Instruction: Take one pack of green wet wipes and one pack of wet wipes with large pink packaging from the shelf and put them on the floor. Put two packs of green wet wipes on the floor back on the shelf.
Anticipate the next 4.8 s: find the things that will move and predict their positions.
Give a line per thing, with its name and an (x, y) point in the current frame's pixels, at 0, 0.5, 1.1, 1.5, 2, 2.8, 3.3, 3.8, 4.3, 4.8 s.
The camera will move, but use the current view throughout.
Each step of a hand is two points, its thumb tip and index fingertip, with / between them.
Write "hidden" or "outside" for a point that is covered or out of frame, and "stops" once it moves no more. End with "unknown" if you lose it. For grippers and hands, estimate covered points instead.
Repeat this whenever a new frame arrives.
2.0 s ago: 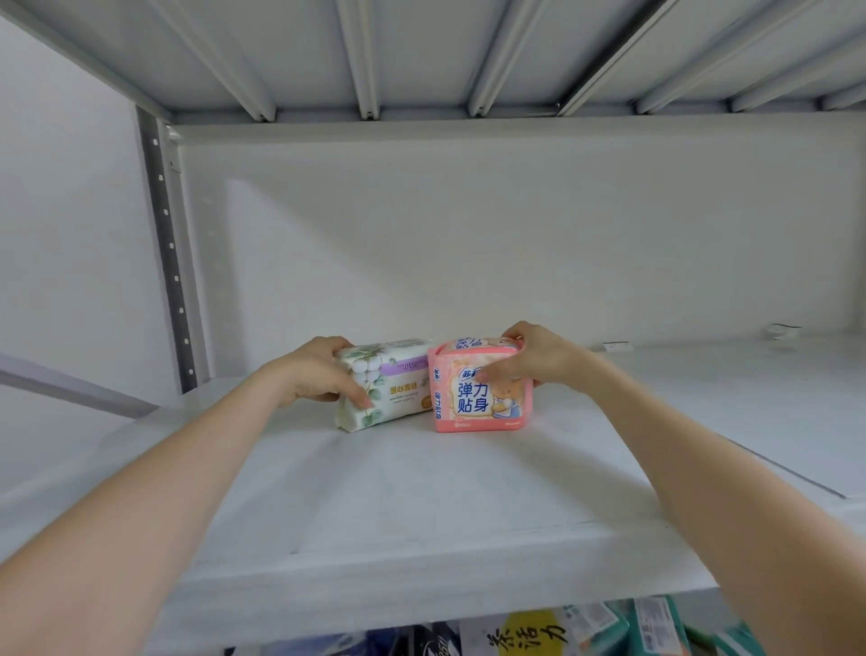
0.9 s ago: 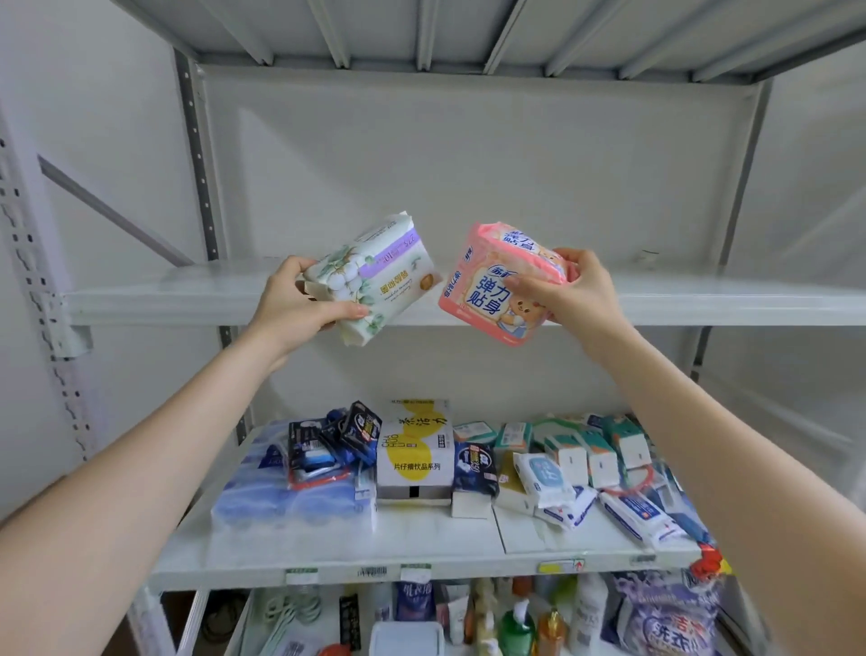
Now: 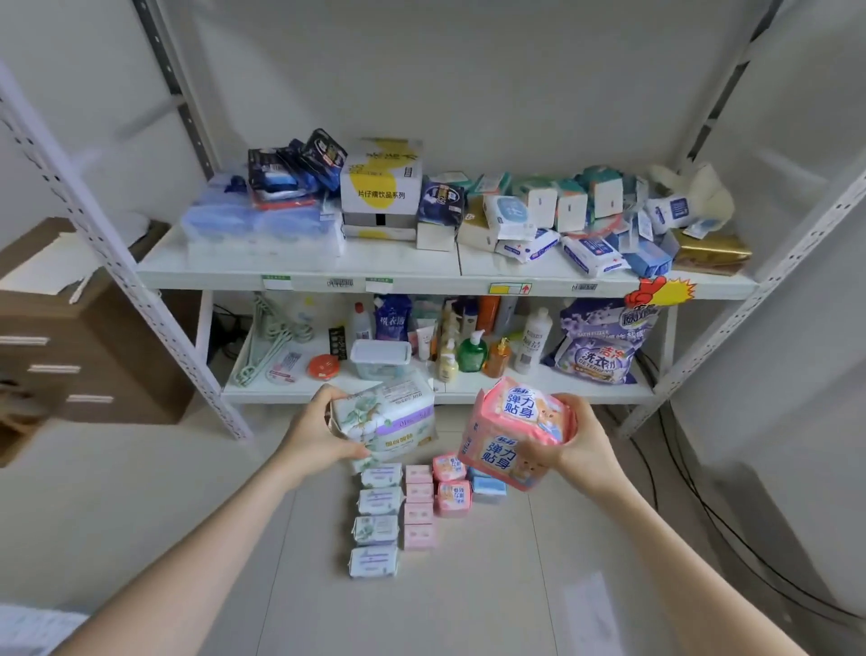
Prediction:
green wet wipes pack: (386, 419) (365, 539) (373, 593) (369, 600) (370, 599) (380, 606) stops
large pink wet wipes pack: (514, 431) (476, 534) (443, 573) (438, 582) (439, 584) (460, 539) (456, 532) stops
left hand: (370, 456)/(354, 406) (343, 571)/(336, 530) (357, 614)/(354, 579) (357, 620)/(353, 594) (364, 612)/(356, 568) (448, 552)/(451, 521) (448, 550)/(443, 518) (442, 547)/(435, 523) (410, 570)/(411, 540) (366, 511)/(365, 484)
right hand: (519, 453)/(547, 404) (479, 556)/(502, 512) (445, 591)/(460, 555) (438, 599)/(451, 566) (440, 603)/(454, 564) (465, 557)/(473, 525) (459, 549)/(469, 519) (465, 547)/(480, 517) (464, 563)/(469, 534) (406, 509)/(416, 491)

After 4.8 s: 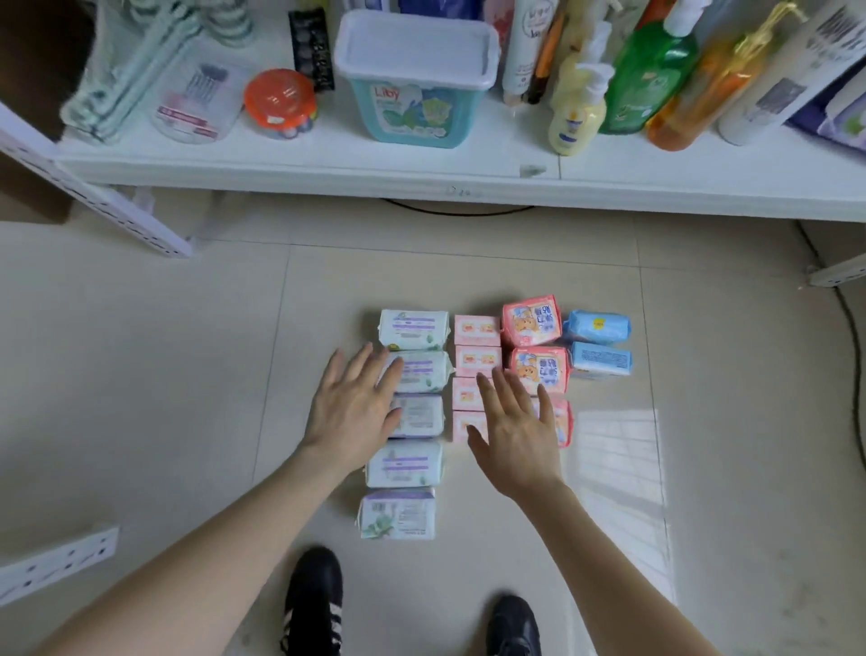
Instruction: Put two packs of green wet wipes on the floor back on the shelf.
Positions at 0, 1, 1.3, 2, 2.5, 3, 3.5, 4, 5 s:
green wet wipes pack: (413, 329) (413, 329) (416, 322) (387, 300) (270, 233) hidden hidden hidden hidden
green wet wipes pack: (421, 371) (421, 371) (407, 369) (404, 357) (372, 336) hidden hidden hidden hidden
left hand: (389, 418)/(386, 366) (394, 344)/(397, 300) (398, 339)/(403, 299) (377, 322)/(368, 289) (269, 281)/(244, 225) unknown
right hand: (471, 421)/(489, 382) (417, 387)/(430, 346) (418, 387)/(426, 342) (424, 372)/(428, 338) (391, 361)/(414, 300) unknown

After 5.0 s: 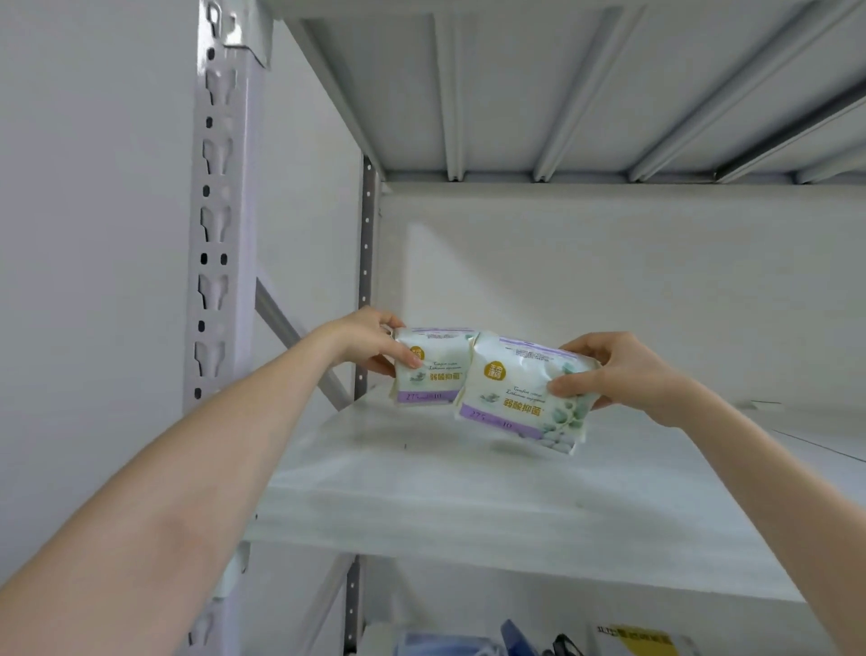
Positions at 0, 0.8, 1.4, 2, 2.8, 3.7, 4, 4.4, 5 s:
green wet wipes pack: (433, 365) (413, 361) (401, 354) (401, 354) hidden hidden hidden hidden hidden
green wet wipes pack: (526, 392) (488, 389) (457, 394) (419, 391) stops
left hand: (420, 365)/(410, 338) (401, 377)/(403, 361) (395, 400)/(404, 376) (383, 406)/(402, 382) (383, 399)/(362, 385) (386, 591)/(368, 496) outside unknown
right hand: (549, 391)/(554, 364) (506, 383)/(505, 369) (470, 382)/(482, 360) (433, 380)/(440, 371) (440, 378)/(464, 346) (527, 568)/(556, 487) outside unknown

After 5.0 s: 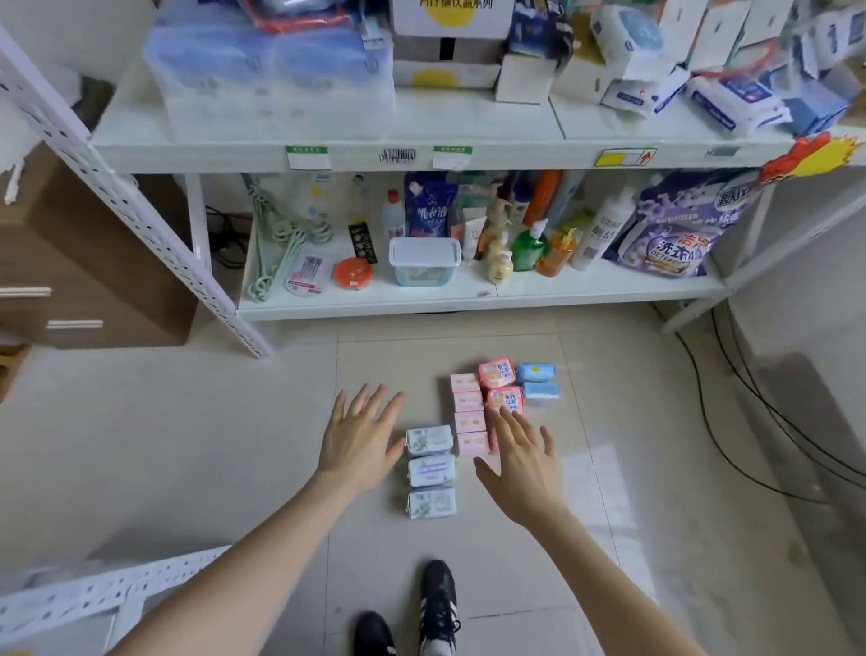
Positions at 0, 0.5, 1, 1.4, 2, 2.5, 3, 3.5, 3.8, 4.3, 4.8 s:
green wet wipes pack: (429, 440) (429, 440) (429, 440) (429, 440) (430, 436) (411, 416) (394, 380) (336, 248) outside hidden hidden
green wet wipes pack: (432, 469) (432, 469) (432, 469) (432, 469) (426, 468) (430, 448) (437, 419) (438, 308) (432, 126) hidden hidden
left hand: (396, 452)/(392, 405) (415, 458)/(410, 428) (416, 454)/(413, 427) (418, 449)/(418, 420) (417, 449)/(416, 425) (400, 430)/(393, 410) (381, 398)/(369, 371) (318, 288)/(300, 235) (229, 105)/(184, 11) unknown
right hand: (475, 450)/(492, 405) (453, 466)/(461, 436) (445, 478)/(448, 450) (443, 480)/(444, 452) (443, 475)/(436, 451) (444, 459)/(444, 435) (453, 433)/(455, 400) (466, 331)/(465, 284) (475, 179)/(475, 110) outside unknown

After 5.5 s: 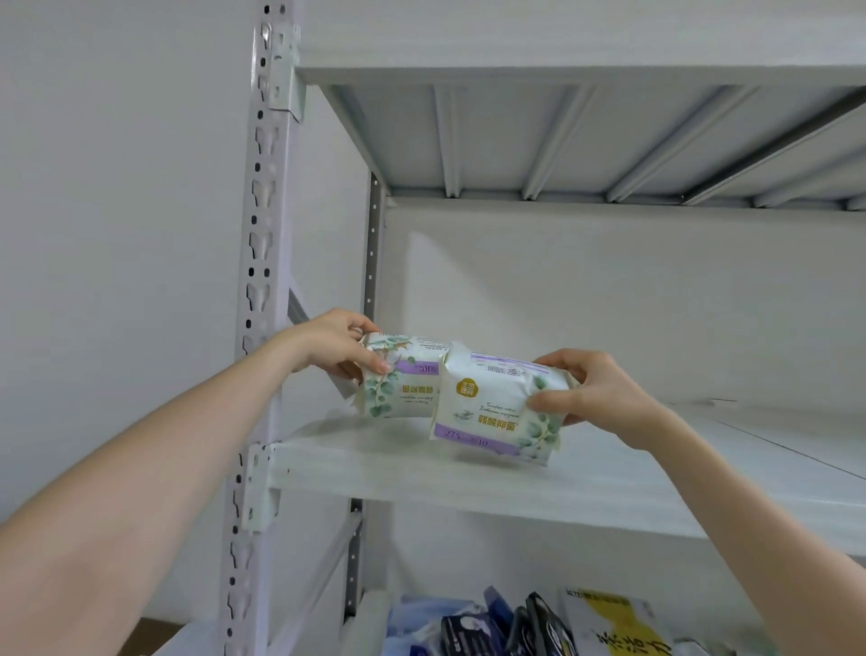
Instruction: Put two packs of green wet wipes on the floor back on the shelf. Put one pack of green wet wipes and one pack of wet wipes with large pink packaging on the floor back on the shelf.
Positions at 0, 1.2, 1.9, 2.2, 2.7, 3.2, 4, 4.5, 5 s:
green wet wipes pack: (499, 406) (471, 404) (415, 398) (409, 396) (406, 395) (406, 396) (406, 396) hidden hidden
left hand: (388, 372)/(383, 343) (389, 380)/(382, 365) (393, 423)/(389, 389) (382, 419)/(383, 390) (385, 412)/(363, 394) (356, 475)/(339, 421) outside outside unknown
right hand: (530, 406)/(531, 374) (491, 396)/(502, 372) (433, 392)/(455, 371) (431, 394)/(453, 369) (438, 398)/(468, 373) (486, 471)/(516, 419) outside unknown

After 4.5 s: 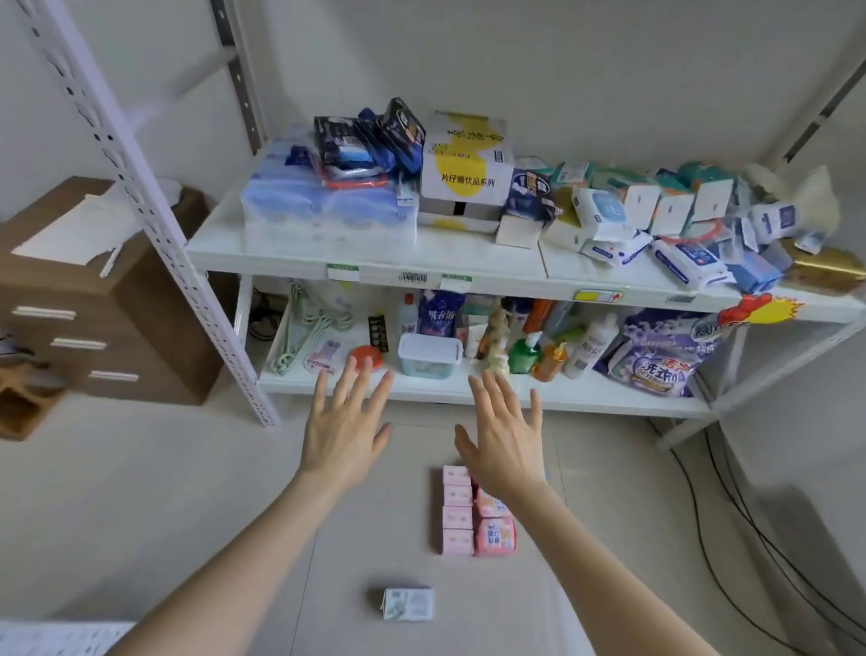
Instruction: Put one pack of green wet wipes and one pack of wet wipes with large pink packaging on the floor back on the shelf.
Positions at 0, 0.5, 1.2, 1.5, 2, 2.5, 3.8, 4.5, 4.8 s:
green wet wipes pack: (407, 603) (407, 603) (407, 603) (407, 603) (411, 603) (412, 595) (436, 425) outside outside
large pink wet wipes pack: (495, 536) (495, 536) (495, 536) (495, 536) (494, 550) (506, 557) (548, 350) (516, 11) outside
left hand: (384, 428)/(381, 373) (390, 568)/(388, 525) (396, 632)/(391, 595) (397, 631)/(395, 587) (397, 618)/(397, 590) (397, 616)/(394, 587) (401, 458)/(382, 396) (164, 80)/outside outside
right hand: (457, 421)/(474, 371) (451, 566)/(461, 530) (485, 580)/(498, 545) (491, 562)/(506, 522) (492, 575)/(507, 538) (505, 579)/(523, 548) (562, 372)/(585, 327) (539, 13)/outside outside

